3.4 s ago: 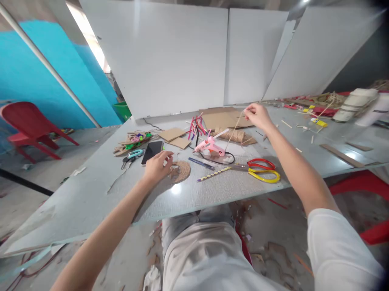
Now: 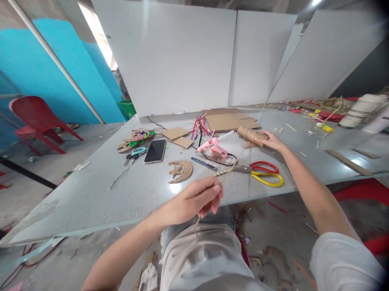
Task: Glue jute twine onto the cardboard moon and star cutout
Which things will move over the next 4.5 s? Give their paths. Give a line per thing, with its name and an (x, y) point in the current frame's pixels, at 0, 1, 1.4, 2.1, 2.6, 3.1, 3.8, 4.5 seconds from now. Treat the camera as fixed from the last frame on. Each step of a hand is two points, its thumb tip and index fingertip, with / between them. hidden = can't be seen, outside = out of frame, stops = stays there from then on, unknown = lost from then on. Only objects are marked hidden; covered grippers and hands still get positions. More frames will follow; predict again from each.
red and yellow scissors: (260, 172) (279, 159) (258, 151) (256, 155) (259, 165) stops
length of jute twine: (224, 172) (214, 175) (216, 172) (214, 182) (203, 182) (174, 147) (151, 159) (157, 165)
left hand: (223, 184)/(219, 199) (203, 174)/(199, 182) (209, 180)/(203, 190) (202, 184)/(197, 195) (186, 171)/(184, 180) (168, 133)/(168, 139) (117, 133)/(116, 134) (154, 134)/(155, 137)
right hand: (256, 138)/(259, 131) (273, 161)/(285, 152) (252, 153)/(261, 144) (249, 156)/(261, 155) (239, 154)/(242, 150) (186, 146)/(180, 156) (180, 169)/(180, 152) (187, 163)/(179, 160)

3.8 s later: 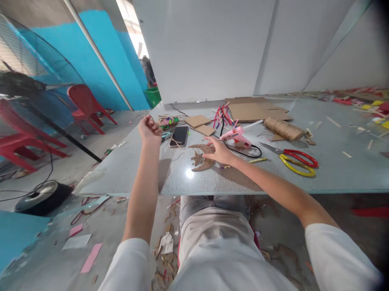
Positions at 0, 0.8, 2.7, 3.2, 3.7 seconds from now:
pink hot glue gun: (236, 135) (236, 135) (235, 132) (227, 149) (227, 149)
length of jute twine: (176, 143) (183, 149) (245, 164) (248, 167) (248, 166)
left hand: (150, 117)/(150, 117) (182, 119)/(182, 122) (202, 157)/(200, 153) stops
right hand: (203, 155)/(203, 139) (209, 150)/(202, 147) (233, 140)/(234, 141) (226, 157)/(229, 154) (228, 155)/(229, 154)

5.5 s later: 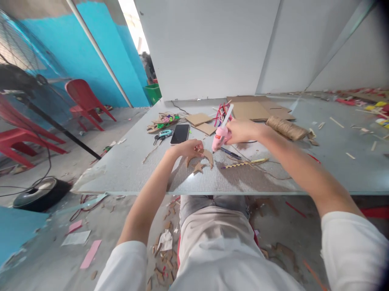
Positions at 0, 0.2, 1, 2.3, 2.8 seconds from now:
pink hot glue gun: (220, 137) (234, 111) hidden (230, 132) (230, 132)
length of jute twine: (252, 166) (251, 166) (251, 167) (213, 158) (213, 159)
left hand: (204, 156)/(201, 151) (204, 156)/(202, 151) (204, 156)/(202, 151) (208, 154)/(207, 153) (210, 158)/(208, 157)
right hand: (228, 146)/(230, 141) (226, 125)/(228, 120) unknown

